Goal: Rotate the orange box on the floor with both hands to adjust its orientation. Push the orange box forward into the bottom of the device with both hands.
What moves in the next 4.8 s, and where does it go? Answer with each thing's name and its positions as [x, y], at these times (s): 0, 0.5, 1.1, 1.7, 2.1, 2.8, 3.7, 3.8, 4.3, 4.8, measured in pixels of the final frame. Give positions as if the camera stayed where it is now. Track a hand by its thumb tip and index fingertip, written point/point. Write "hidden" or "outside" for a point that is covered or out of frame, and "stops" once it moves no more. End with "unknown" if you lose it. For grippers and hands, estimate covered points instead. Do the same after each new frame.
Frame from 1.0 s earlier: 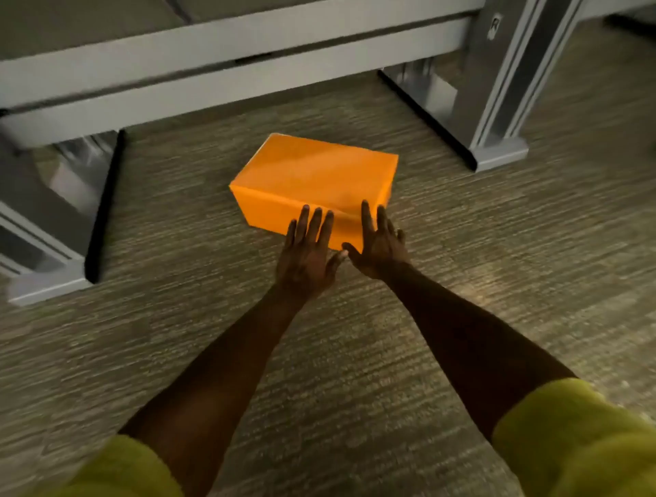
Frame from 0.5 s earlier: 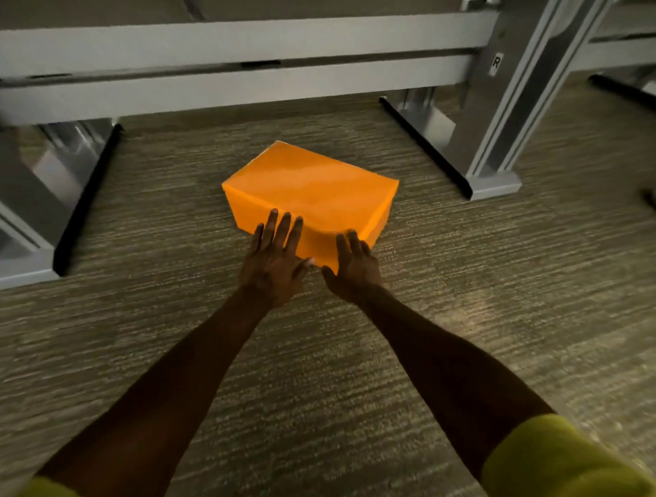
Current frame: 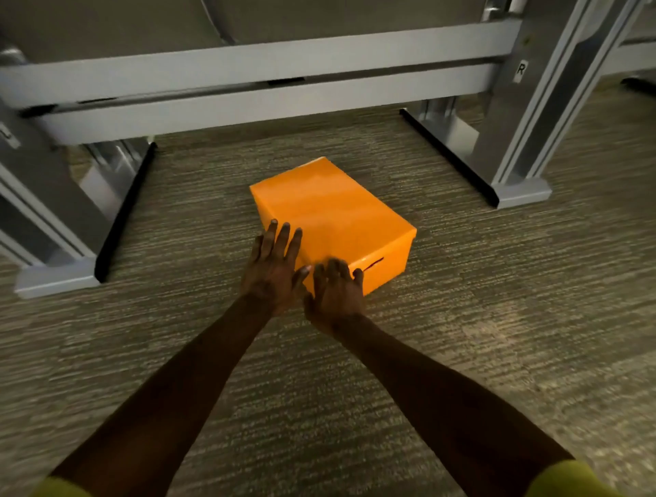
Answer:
orange box: [333, 221] [325, 241] [312, 249] [242, 258] [189, 273] [153, 266] [108, 271] [110, 268] [110, 261] [104, 263]
left hand: [310, 264]/[294, 231] [303, 283]/[286, 244] [287, 293]/[265, 256] [201, 298]/[176, 276] [160, 334]/[130, 302] [145, 325]/[98, 283] [85, 331]/[79, 293] [87, 329]/[82, 292] [84, 317]/[79, 284] [101, 342]/[81, 301]
right hand: [306, 294]/[317, 271] [306, 291]/[318, 265] [335, 273]/[376, 250] [259, 275]/[302, 252] [218, 298]/[259, 263] [172, 288]/[212, 249] [120, 323]/[114, 300] [128, 319]/[113, 297] [123, 308]/[107, 285] [115, 310]/[106, 280]

